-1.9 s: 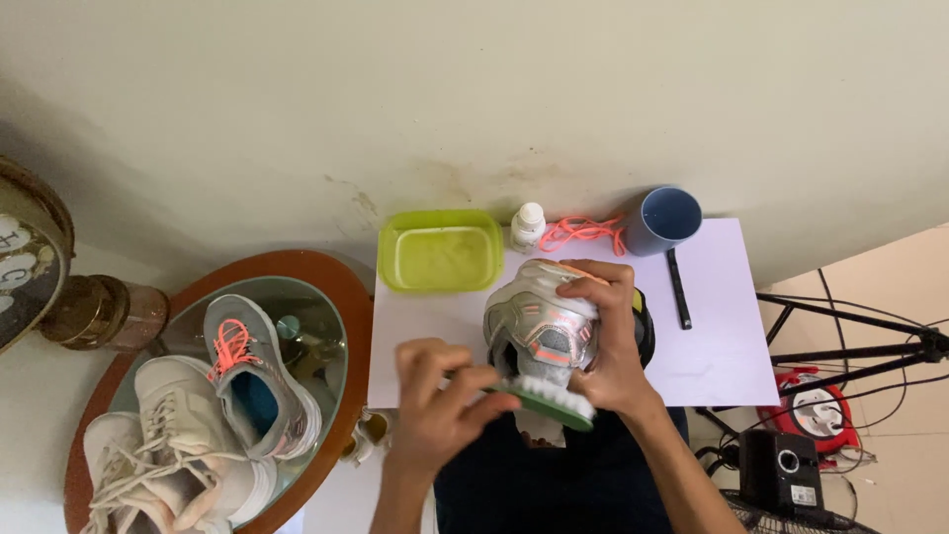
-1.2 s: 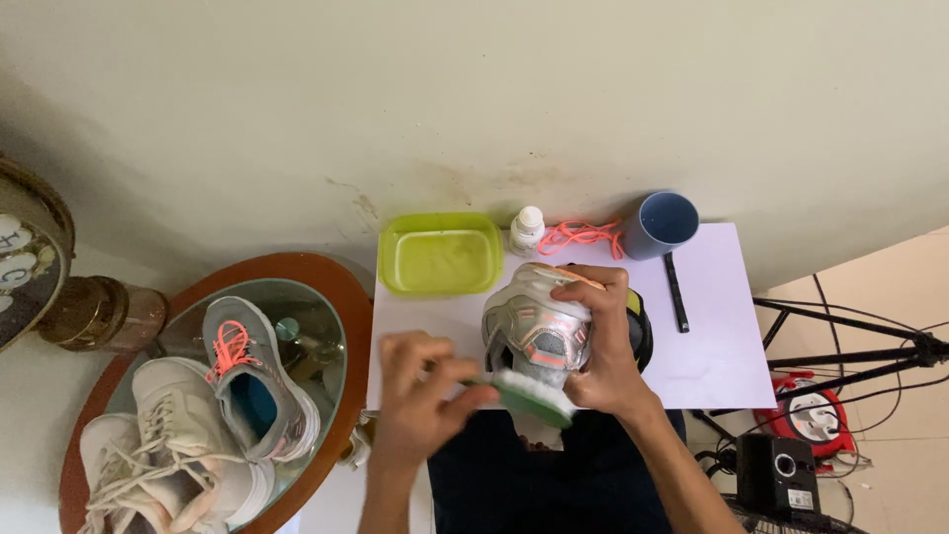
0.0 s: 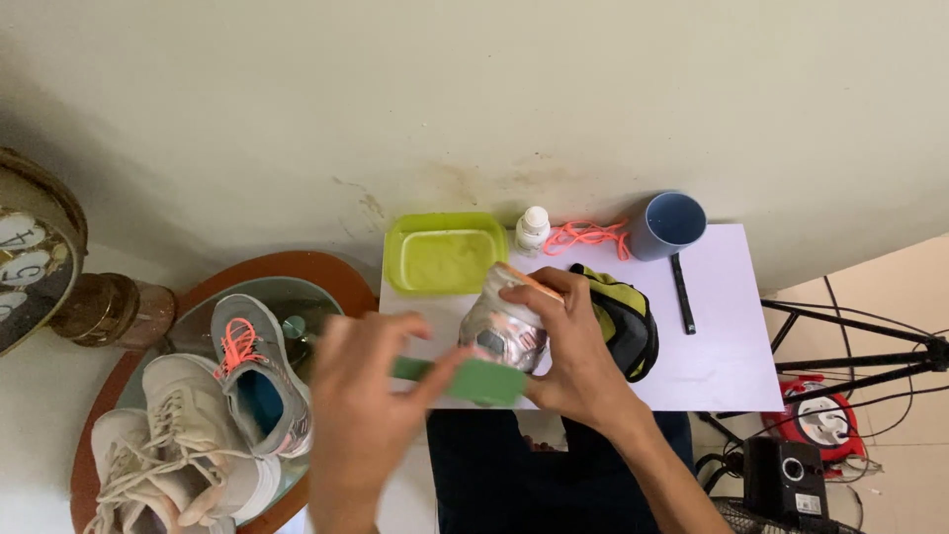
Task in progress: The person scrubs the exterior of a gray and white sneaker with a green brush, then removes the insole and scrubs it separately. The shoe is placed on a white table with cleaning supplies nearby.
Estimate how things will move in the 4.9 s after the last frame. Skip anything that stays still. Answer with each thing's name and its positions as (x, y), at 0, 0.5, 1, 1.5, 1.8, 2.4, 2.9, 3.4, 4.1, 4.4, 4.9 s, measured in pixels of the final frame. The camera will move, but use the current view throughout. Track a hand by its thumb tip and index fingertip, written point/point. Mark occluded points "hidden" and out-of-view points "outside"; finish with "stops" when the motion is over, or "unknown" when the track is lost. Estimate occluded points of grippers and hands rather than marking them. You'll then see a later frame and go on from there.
gray sneaker without laces: (504, 320) (513, 309) (495, 314) (496, 311) (506, 314) (510, 324) (519, 343) (525, 351) (528, 352) (536, 346) (543, 338)
green scrub brush: (469, 380) (519, 372) (489, 376) (487, 373) (437, 351) (457, 357) (488, 399) (468, 375) (485, 393) (440, 332) (423, 263)
left hand: (474, 354)/(424, 337) (523, 355)/(476, 350) (496, 357)/(454, 336) (490, 355)/(455, 328) (441, 337)/(391, 306) (450, 322)/(421, 298) (484, 352)/(459, 331) (456, 326)/(453, 318) (477, 345)/(466, 332) (414, 301)/(421, 303) (404, 296)/(403, 272)
right hand: (486, 374)/(504, 294) (515, 357)/(520, 275) (497, 359)/(497, 284) (489, 362)/(501, 282) (498, 369)/(512, 286) (513, 381)/(516, 300) (519, 376)/(522, 317) (510, 388)/(533, 321) (516, 384)/(536, 327) (532, 378)/(560, 311) (529, 373)/(570, 303)

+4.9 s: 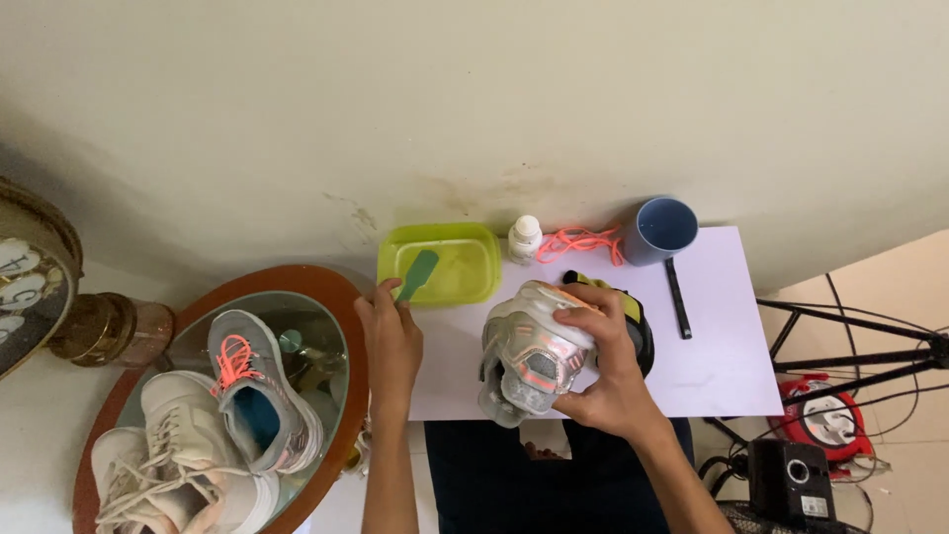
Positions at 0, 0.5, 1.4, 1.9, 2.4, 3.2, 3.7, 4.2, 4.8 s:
gray sneaker without laces: (534, 352) (532, 356) (530, 386) (507, 373) (514, 374) (523, 401) (514, 389) (514, 405) (518, 418)
yellow and black cloth: (623, 316) (623, 316) (623, 316) (598, 330) (606, 302) (590, 331) (596, 319) (598, 298) (598, 298)
blue insole: hidden hidden (551, 364) (525, 337) hidden hidden (528, 337) (525, 327) (540, 343)
left hand: (399, 309)/(398, 286) (410, 291)/(392, 271) (519, 382)/(499, 285) (497, 338)/(471, 281) (515, 335)/(486, 281) (529, 368)/(513, 303) (494, 337)/(483, 294) (491, 317)/(491, 313) (518, 308)/(516, 319)
right hand: (522, 386)/(560, 316) (517, 393)/(552, 322) (564, 331)/(562, 265) (580, 336)/(582, 280) (591, 311)/(597, 270) (601, 269)/(601, 317) (578, 280)/(585, 275) (564, 383)/(548, 375) (554, 391)/(551, 396)

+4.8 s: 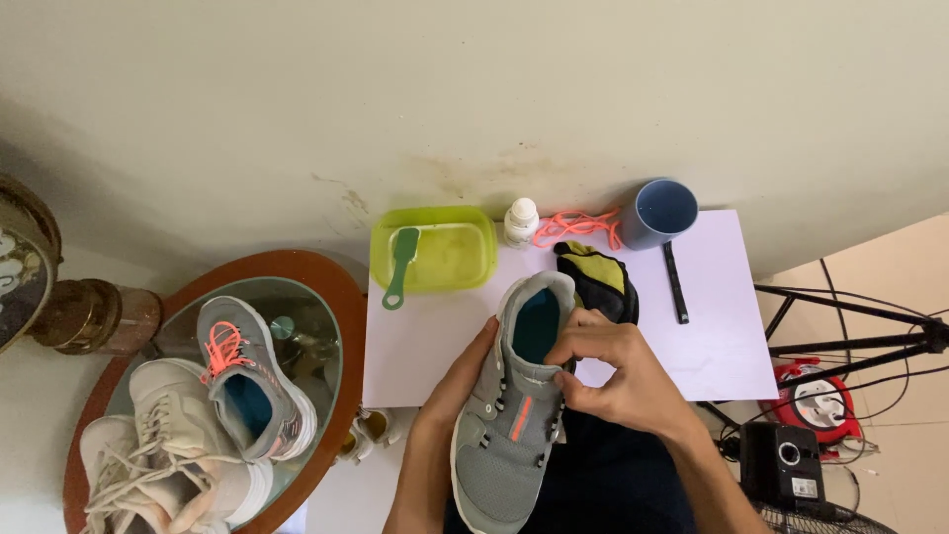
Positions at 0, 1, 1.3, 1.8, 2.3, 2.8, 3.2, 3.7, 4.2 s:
gray sneaker without laces: (513, 400) (519, 347) (519, 349) (517, 344) (530, 342) (525, 346) (527, 352) (534, 352) (542, 358)
blue insole: (535, 325) (531, 363) (532, 330) (537, 331) (542, 333) (548, 335) (553, 339) (577, 345) (574, 345)
left hand: (513, 289)/(511, 302) (475, 346)/(479, 277) (478, 308)/(487, 276) (471, 315)/(481, 279) (495, 323)/(492, 284) (479, 306)/(483, 277) (474, 310)/(487, 278) (489, 315)/(503, 283) (491, 307)/(495, 352)
right hand: (549, 373)/(546, 379) (542, 357)/(536, 305) (544, 327)/(558, 286) (562, 322)/(549, 322) (552, 324)/(553, 309) (549, 325)/(546, 327) (571, 351)/(578, 367) (569, 321)/(595, 290) (613, 344)/(594, 340)

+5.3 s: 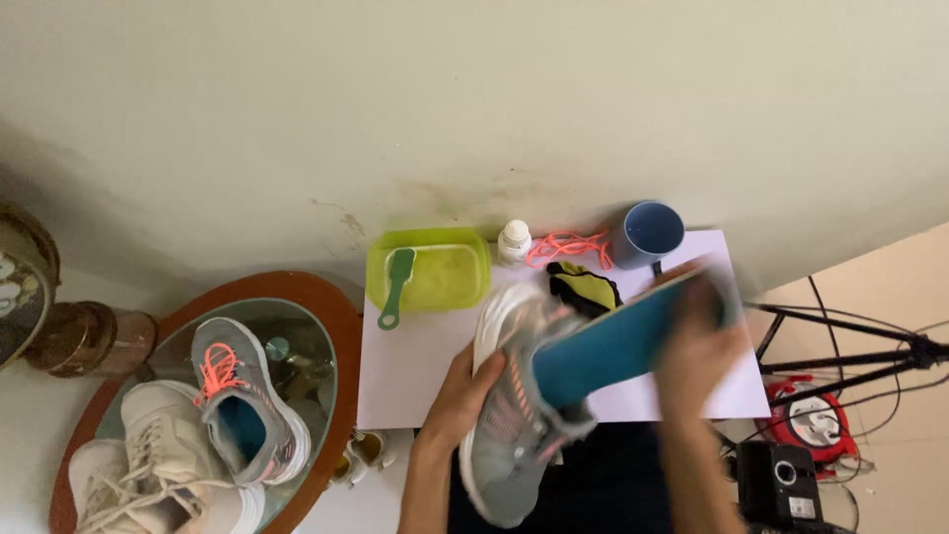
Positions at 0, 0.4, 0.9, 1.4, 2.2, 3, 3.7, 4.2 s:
gray sneaker without laces: (519, 406) (516, 401) (524, 401) (519, 398) (527, 433) (531, 422) (630, 400) (717, 327)
blue insole: (626, 340) (643, 289) (549, 328) (557, 323) (527, 294) (507, 306) (491, 340) (561, 318)
left hand: (501, 353)/(520, 332) (482, 338)/(497, 323) (494, 319)/(498, 298) (484, 305)/(488, 304) (530, 325)/(532, 306) (484, 324)/(484, 291) (454, 341)/(463, 324) (517, 328)/(517, 305)
right hand: (704, 277)/(679, 275) (726, 226)/(698, 232) (627, 316)/(632, 296) (618, 315)/(614, 301) (554, 339)/(540, 324) (569, 347)/(563, 341) (712, 338)/(681, 353) (760, 405)/(737, 371)

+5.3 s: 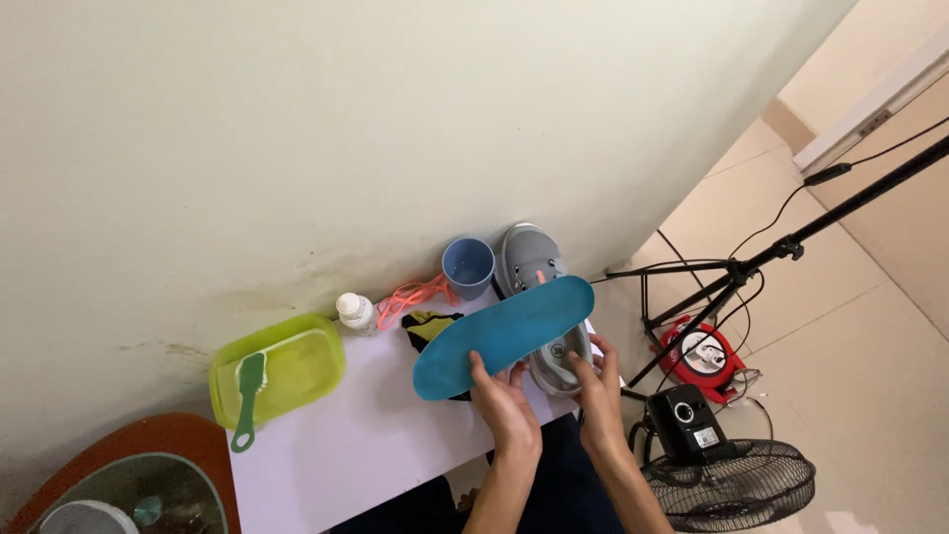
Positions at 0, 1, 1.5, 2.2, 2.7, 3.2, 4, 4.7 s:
green scrub brush: (248, 398) (248, 398) (248, 398) (254, 376) (291, 367) (253, 365) (290, 425) (336, 457)
blue insole: (503, 337) (432, 431) (442, 420) (420, 420) (412, 423) stops
left hand: (471, 356)/(487, 336) (408, 437)/(420, 467) (437, 393)/(437, 377) (281, 380)/(256, 382) (285, 381)/(291, 360) (261, 386)/(256, 356) (311, 445)/(295, 418) (353, 489)/(334, 458)
right hand: (574, 353)/(585, 336) (426, 469)/(399, 408) (448, 437)/(424, 413) (411, 454)/(392, 404) (388, 460)/(368, 418) (382, 459)/(361, 413) (381, 458)/(366, 410) (371, 458)/(367, 394)

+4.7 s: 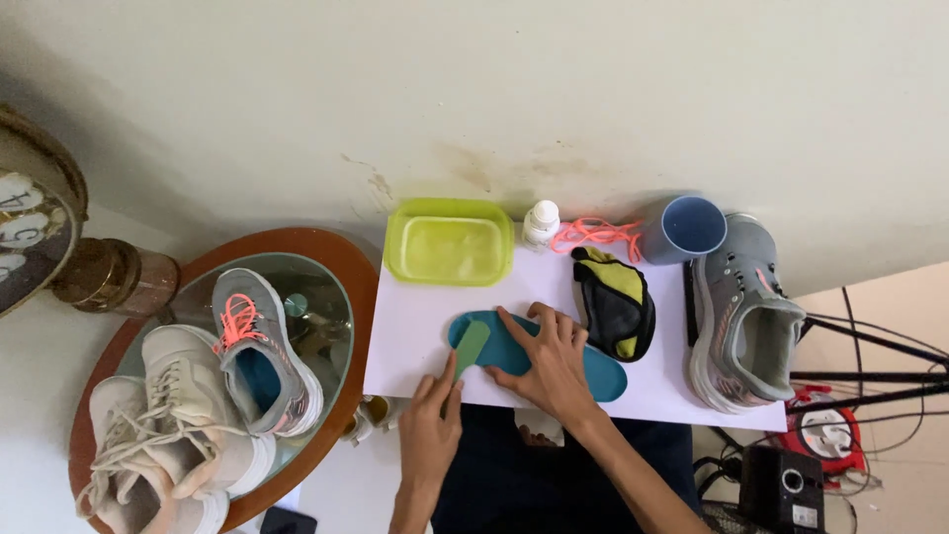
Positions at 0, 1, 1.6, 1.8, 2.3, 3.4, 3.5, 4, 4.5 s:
green scrub brush: (467, 353) (451, 363) (450, 366) (462, 328) (469, 337) (454, 323) (454, 341) (472, 329) (485, 320)
left hand: (460, 386)/(451, 351) (449, 402)/(436, 365) (451, 403)/(436, 366) (461, 359)/(448, 326) (466, 373)/(454, 337) (454, 356)/(441, 325) (453, 377)/(439, 344) (471, 368)/(461, 332) (485, 359)/(474, 325)

